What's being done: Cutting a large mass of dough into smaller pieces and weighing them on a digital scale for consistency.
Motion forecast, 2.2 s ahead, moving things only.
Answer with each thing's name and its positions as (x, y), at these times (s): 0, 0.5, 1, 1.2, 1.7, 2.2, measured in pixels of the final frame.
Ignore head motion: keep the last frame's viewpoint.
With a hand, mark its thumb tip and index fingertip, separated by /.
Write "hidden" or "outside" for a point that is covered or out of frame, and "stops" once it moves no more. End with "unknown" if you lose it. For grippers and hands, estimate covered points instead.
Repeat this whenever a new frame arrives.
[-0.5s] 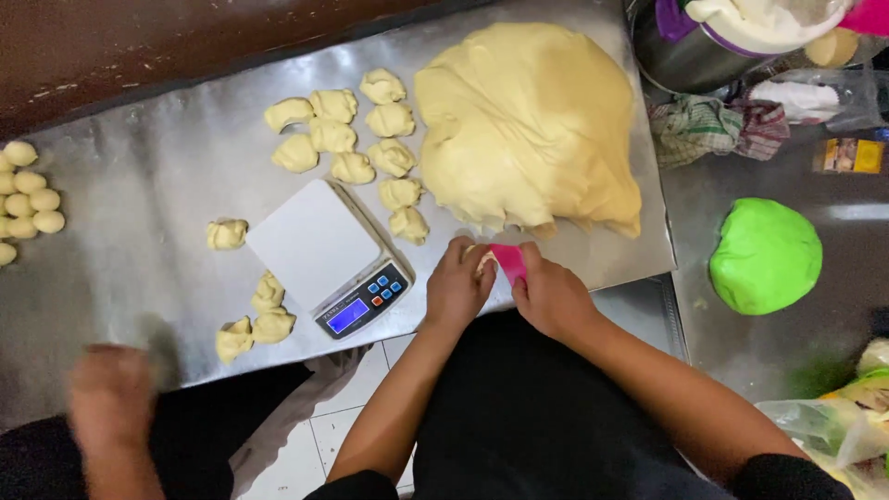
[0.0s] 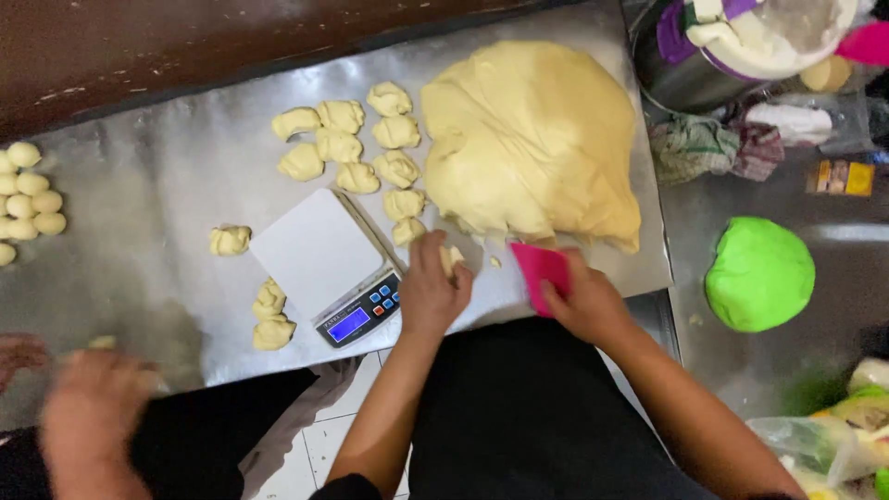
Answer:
pink plastic dough scraper: (542, 276) (590, 304) (584, 296) (579, 286) (583, 266) (453, 48)
small piece of dough: (450, 258) (362, 45) (377, 58) stops
left hand: (457, 267)/(444, 232) (364, 47)/(348, 32) (405, 122)/(390, 106) (503, 264)/(505, 257) (531, 241)/(522, 223) (452, 346)/(450, 328)
right hand: (543, 288)/(558, 261) (591, 315)/(612, 292) (587, 309)/(601, 284) (585, 297)/(595, 274) (586, 275)/(600, 249) (497, 41)/(478, 43)

